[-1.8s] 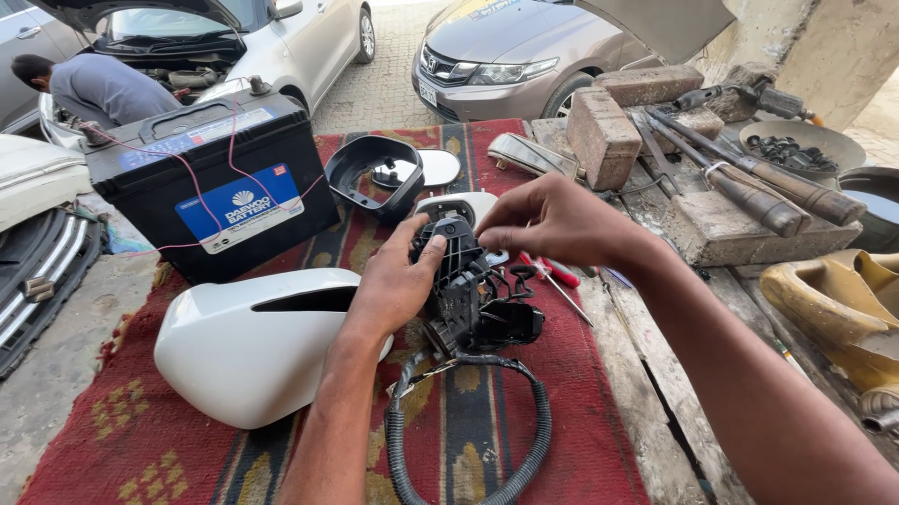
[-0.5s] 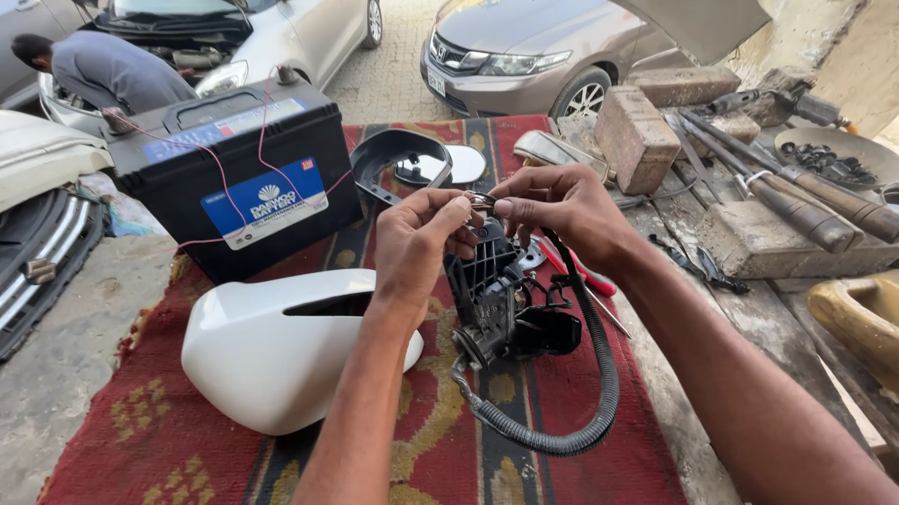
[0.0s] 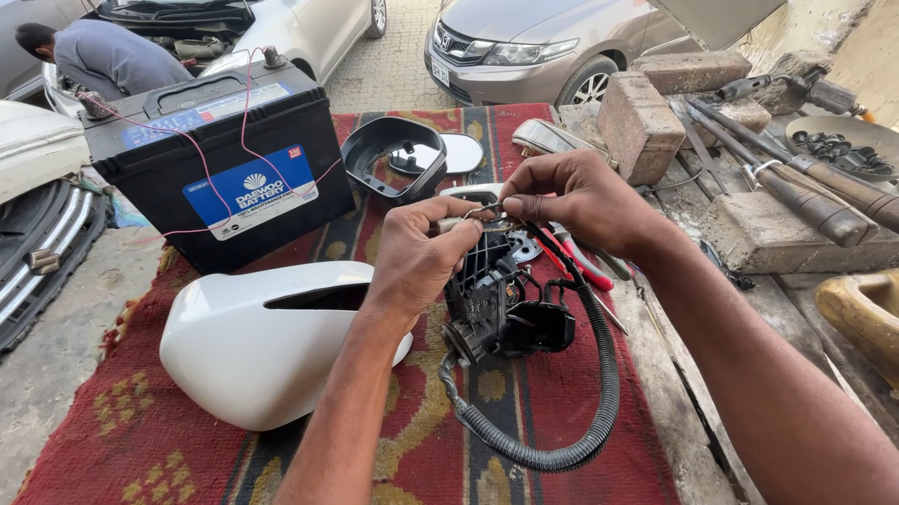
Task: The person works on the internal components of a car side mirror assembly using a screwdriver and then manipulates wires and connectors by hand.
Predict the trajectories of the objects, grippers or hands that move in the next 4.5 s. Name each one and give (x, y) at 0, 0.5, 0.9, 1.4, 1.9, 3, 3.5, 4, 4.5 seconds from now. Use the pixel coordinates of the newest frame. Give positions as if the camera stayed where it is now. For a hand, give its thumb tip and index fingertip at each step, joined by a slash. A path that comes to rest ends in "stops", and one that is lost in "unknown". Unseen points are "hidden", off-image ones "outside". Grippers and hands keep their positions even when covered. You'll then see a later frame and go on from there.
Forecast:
corrugated wiring harness with white connector: (601, 426) (591, 437) (574, 455) (578, 456) (568, 450) (558, 466) stops
left hand: (475, 225)/(485, 211) (469, 211)/(473, 204) (481, 224)/(484, 228) (511, 283)/(488, 290) (499, 299)/(482, 259) (484, 278)/(477, 257) stops
right hand: (502, 208)/(500, 204) (494, 209)/(494, 203) (504, 225)/(508, 225) (518, 274)/(510, 270) (506, 259)/(487, 260) (500, 264)/(487, 260) (490, 262)/(479, 264) (485, 262)/(481, 259) (494, 257)/(466, 244)

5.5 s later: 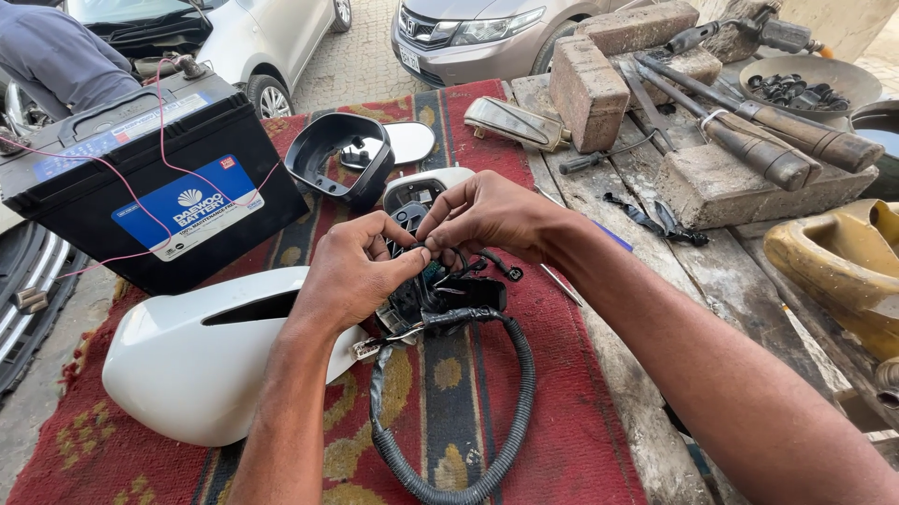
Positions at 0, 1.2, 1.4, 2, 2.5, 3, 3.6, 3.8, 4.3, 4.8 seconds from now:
black side mirror mechanism: (438, 283) (437, 286) (437, 285) (436, 284) (437, 285) (430, 305) (439, 292) stops
left hand: (424, 260)/(414, 248) (413, 254)/(418, 242) (413, 255)/(418, 242) (418, 260)/(419, 245) (414, 259)/(417, 245) (392, 215)/(402, 217) (417, 226)/(431, 240) (417, 236)/(426, 239) (422, 235)/(429, 241) (422, 237)/(424, 228)
right hand: (429, 249)/(423, 236) (438, 254)/(427, 237) (444, 272)/(426, 244) (440, 275)/(423, 244) (444, 275)/(423, 241) (413, 299)/(399, 299) (445, 253)/(436, 235) (442, 245)/(434, 227) (450, 242)/(439, 227) (438, 246)/(433, 233)

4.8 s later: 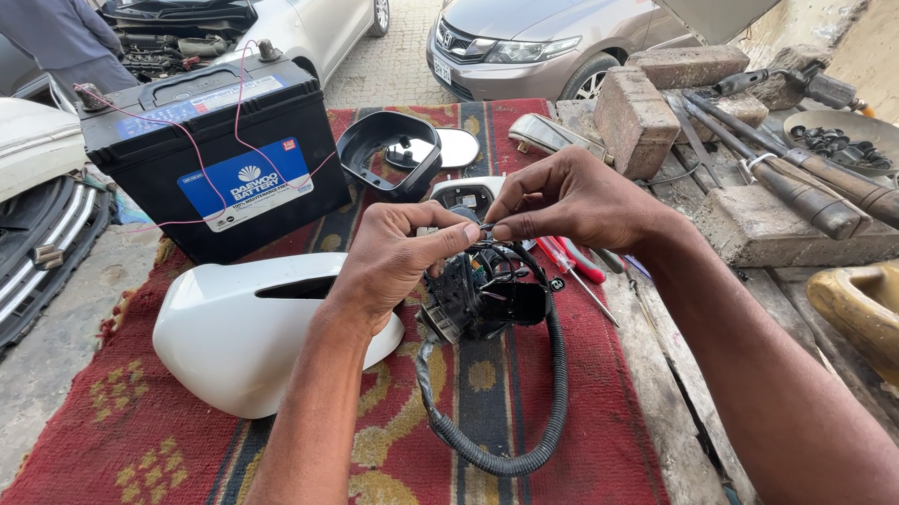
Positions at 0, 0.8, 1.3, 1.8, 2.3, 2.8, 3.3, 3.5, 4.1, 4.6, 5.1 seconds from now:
corrugated wiring harness with white connector: (551, 436) (556, 435) (555, 439) (558, 435) (558, 432) (540, 420) stops
left hand: (476, 233)/(475, 226) (474, 234)/(479, 232) (462, 227)/(472, 237) (481, 227)/(481, 207) (464, 221)/(469, 221) (439, 213)/(453, 213) (452, 210)/(463, 207) (457, 210)/(465, 212) (453, 217)/(460, 219) (445, 213)/(445, 218) (456, 205)/(456, 211)
right hand: (492, 243)/(487, 231) (485, 241)/(483, 236) (467, 234)/(480, 235) (483, 223)/(492, 222) (472, 229)/(483, 224) (470, 222)/(474, 218) (475, 214)/(468, 204) (468, 219)/(472, 216) (461, 208)/(465, 215) (457, 212)/(469, 230) (480, 200)/(468, 188)

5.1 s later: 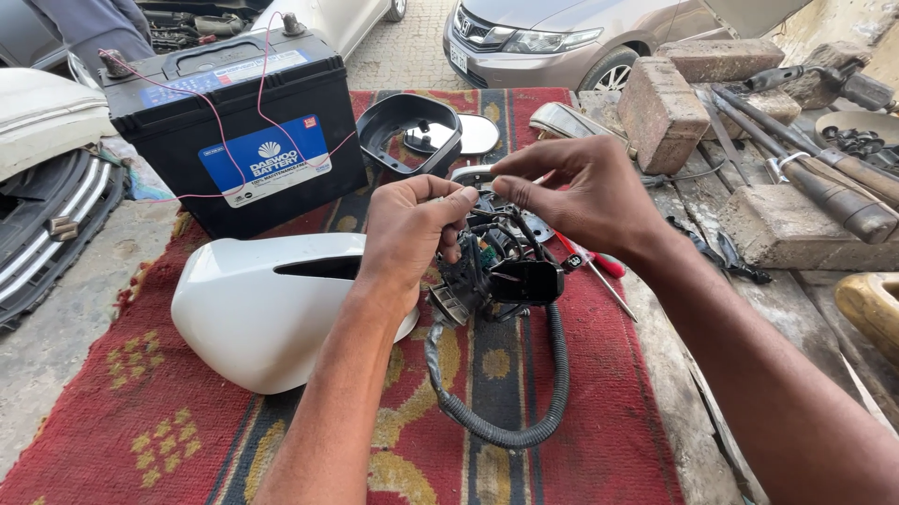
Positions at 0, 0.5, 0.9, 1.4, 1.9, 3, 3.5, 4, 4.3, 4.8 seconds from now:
left hand: (474, 193)/(473, 198) (486, 182)/(489, 206) (485, 188)/(484, 202) (497, 213)/(495, 209) (491, 218)/(494, 222) (479, 191)/(483, 199) (498, 211)/(490, 206) (486, 211)/(491, 199) (490, 208)/(495, 200) (486, 180)/(501, 199)
right hand: (500, 188)/(488, 175) (494, 198)/(496, 196) (508, 200)/(500, 174) (497, 206)/(492, 163) (495, 201)/(493, 162) (508, 200)/(504, 186) (496, 206)/(496, 203) (505, 217)/(499, 203) (500, 220)/(501, 206) (501, 204)/(498, 186)

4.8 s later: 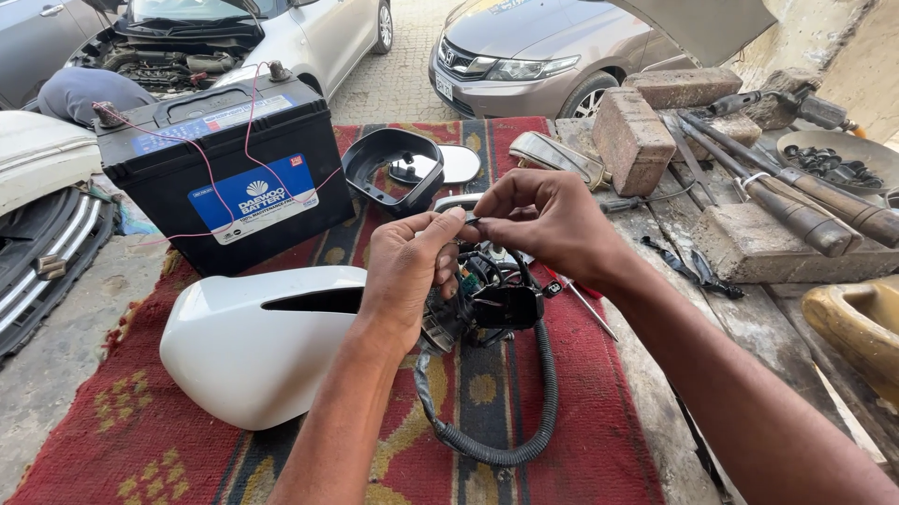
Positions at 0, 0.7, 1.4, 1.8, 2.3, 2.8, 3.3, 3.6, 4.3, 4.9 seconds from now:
left hand: (463, 213)/(479, 230) (481, 225)/(490, 243) (463, 212)/(477, 233) (479, 229)/(482, 230) (502, 242)/(494, 239) (482, 236)/(482, 236) (484, 221)/(467, 228) (494, 227)/(489, 228) (467, 229)/(484, 241) (485, 227)/(481, 227)
right hand: (479, 236)/(475, 218) (487, 205)/(498, 175) (481, 244)/(505, 224) (517, 224)/(512, 227) (492, 240)/(486, 226) (490, 234)/(486, 232) (478, 205)/(485, 223) (492, 218)/(495, 201) (488, 210)/(485, 200) (502, 193)/(494, 187)

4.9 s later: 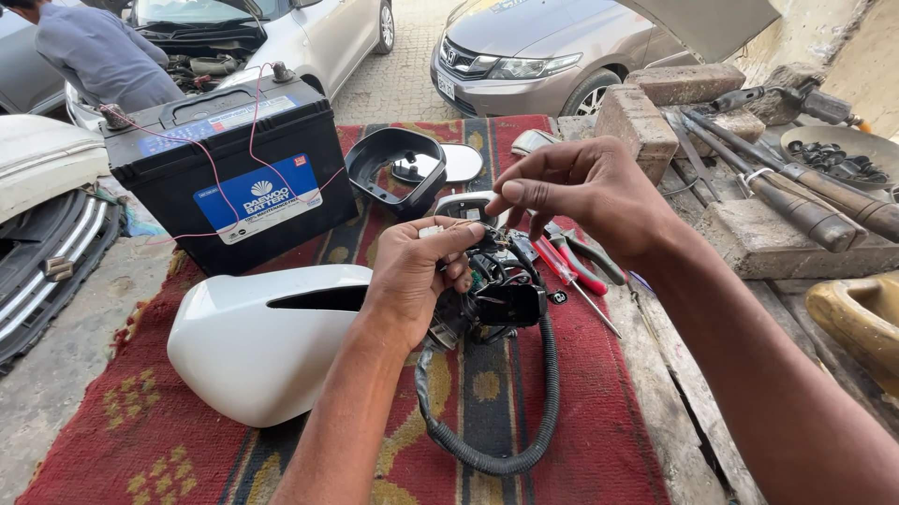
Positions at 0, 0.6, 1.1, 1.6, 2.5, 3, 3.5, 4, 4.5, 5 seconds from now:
left hand: (483, 228)/(479, 228) (495, 233)/(489, 231) (490, 237)/(483, 225) (481, 227)/(488, 232) (487, 238)/(492, 236) (487, 241)/(492, 239) (482, 237)/(487, 238) (479, 222)/(490, 234) (468, 226)/(479, 213) (489, 243)/(494, 240)
right hand: (499, 194)/(491, 188) (493, 246)/(490, 225) (499, 246)/(493, 231) (497, 233)/(501, 227) (509, 239)/(482, 203) (515, 230)/(506, 217) (531, 196)/(531, 192) (494, 261)/(510, 247) (499, 243)/(492, 240) (501, 250)/(502, 237)

